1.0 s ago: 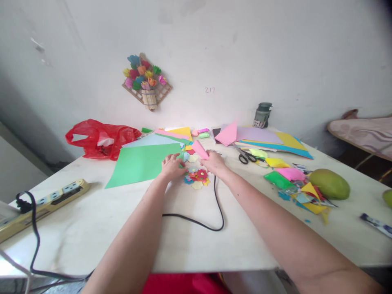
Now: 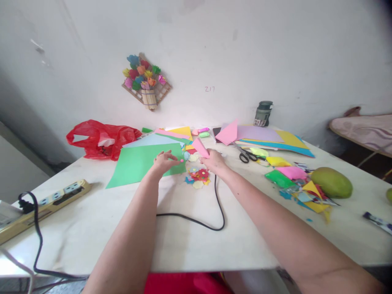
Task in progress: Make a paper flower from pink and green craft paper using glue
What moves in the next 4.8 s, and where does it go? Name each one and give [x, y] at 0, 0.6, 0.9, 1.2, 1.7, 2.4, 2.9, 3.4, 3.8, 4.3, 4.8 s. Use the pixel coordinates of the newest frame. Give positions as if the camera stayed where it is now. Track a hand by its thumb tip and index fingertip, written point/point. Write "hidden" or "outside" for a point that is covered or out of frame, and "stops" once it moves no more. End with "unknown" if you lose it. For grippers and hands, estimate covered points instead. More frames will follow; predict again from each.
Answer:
pink paper cone: [200, 148] [203, 146] [206, 144] [208, 143] [209, 143] [209, 142] [195, 147] [190, 147] [190, 147] [189, 148] [193, 148]
right hand: [202, 159]/[201, 156] [204, 156]/[203, 153] [204, 153]/[205, 151] [206, 152]/[207, 151] [208, 152]/[207, 151] [206, 151]/[209, 149] [201, 153]/[202, 146] [195, 161]/[196, 151] [194, 162]/[195, 157] [192, 160]/[194, 157] [196, 159]/[197, 159]

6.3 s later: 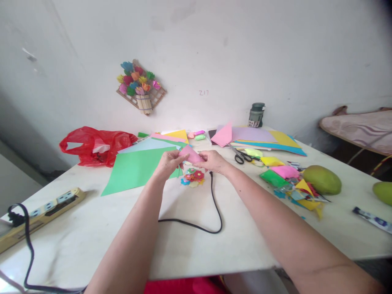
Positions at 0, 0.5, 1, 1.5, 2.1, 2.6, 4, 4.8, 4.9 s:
left hand: [188, 156]/[184, 162] [186, 153]/[182, 161] [194, 156]/[189, 160] [194, 157]/[189, 162] [195, 158]/[189, 161] [192, 154]/[188, 159] [178, 152]/[177, 154] [180, 151]/[180, 153] [180, 151]/[180, 153]
right hand: [193, 165]/[199, 163] [195, 165]/[199, 164] [200, 162]/[201, 161] [199, 162]/[196, 156] [197, 165]/[195, 157] [197, 165]/[194, 155] [204, 157]/[204, 156] [207, 152]/[206, 153] [208, 152]/[207, 153]

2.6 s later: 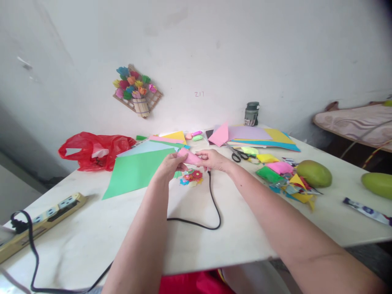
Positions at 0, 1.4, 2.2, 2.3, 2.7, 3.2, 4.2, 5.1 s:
pink paper cone: [189, 157] [185, 154] [186, 153] [187, 153] [186, 153] [181, 150] [195, 157] [196, 153]
left hand: [190, 155]/[186, 160] [176, 153]/[175, 155] [178, 153]/[178, 154] [178, 152]/[178, 154] [179, 151]/[178, 153] [176, 149]/[175, 152] [194, 158]/[192, 160] [196, 159]/[189, 150]
right hand: [195, 165]/[192, 156] [201, 157]/[201, 156] [204, 152]/[204, 153] [205, 152]/[204, 153] [206, 153]/[204, 153] [213, 147]/[212, 149] [198, 171]/[195, 154] [196, 165]/[198, 156]

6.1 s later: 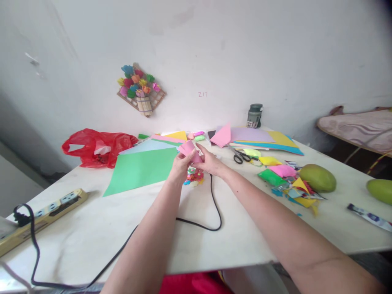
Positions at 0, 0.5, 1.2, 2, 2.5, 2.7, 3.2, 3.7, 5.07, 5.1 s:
pink paper cone: [189, 151] [183, 150] [190, 148] [196, 155] [196, 155] [196, 154] [197, 153] [197, 152] [227, 149] [227, 149]
left hand: [195, 151]/[194, 151] [189, 148]/[189, 151] [196, 156]/[187, 148] [198, 163]/[189, 157] [197, 163]/[187, 160] [197, 164]/[188, 158] [196, 163]/[186, 164] [193, 160]/[183, 153] [174, 164]/[173, 156] [173, 163]/[171, 155]
right hand: [191, 166]/[195, 144] [192, 164]/[194, 147] [202, 153]/[197, 143] [195, 159]/[196, 162] [194, 159]/[195, 163] [195, 158]/[196, 162] [197, 156]/[198, 161] [204, 151]/[206, 154] [194, 154]/[194, 156] [191, 156]/[192, 159]

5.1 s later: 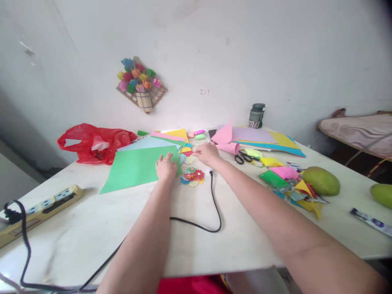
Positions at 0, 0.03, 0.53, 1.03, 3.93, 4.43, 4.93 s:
left hand: [174, 162]/[173, 154] [172, 161]/[171, 153] [166, 162]/[164, 155] stops
right hand: [195, 153]/[195, 155] [192, 155]/[192, 157] [182, 168]/[183, 165] [182, 164]/[182, 161] [181, 152]/[180, 151] [183, 153]/[180, 147] [174, 165]/[176, 165]

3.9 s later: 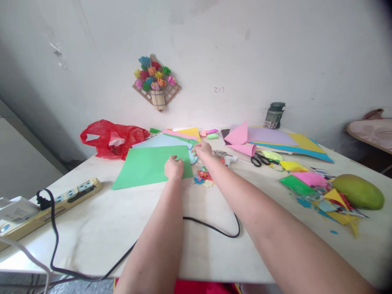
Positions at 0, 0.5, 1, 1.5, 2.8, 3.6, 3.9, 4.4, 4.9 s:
green paper sheet: [152, 165] [152, 165] [152, 165] [152, 165] [181, 140] [191, 142] [197, 140] [193, 142] [195, 144]
left hand: [179, 160]/[177, 156] [179, 159]/[177, 155] [178, 160]/[176, 156] [176, 161]/[174, 157] [200, 152]/[195, 148] [190, 150]/[189, 156] [190, 149]/[188, 153] [175, 148]/[173, 153] [176, 149]/[172, 155]
right hand: [193, 150]/[193, 149] [196, 152]/[193, 145] [186, 164]/[189, 164] [187, 167]/[187, 166] [201, 148]/[200, 147] [206, 143]/[206, 143] [211, 144]/[211, 142] [208, 141]/[210, 139] [209, 149]/[212, 150]

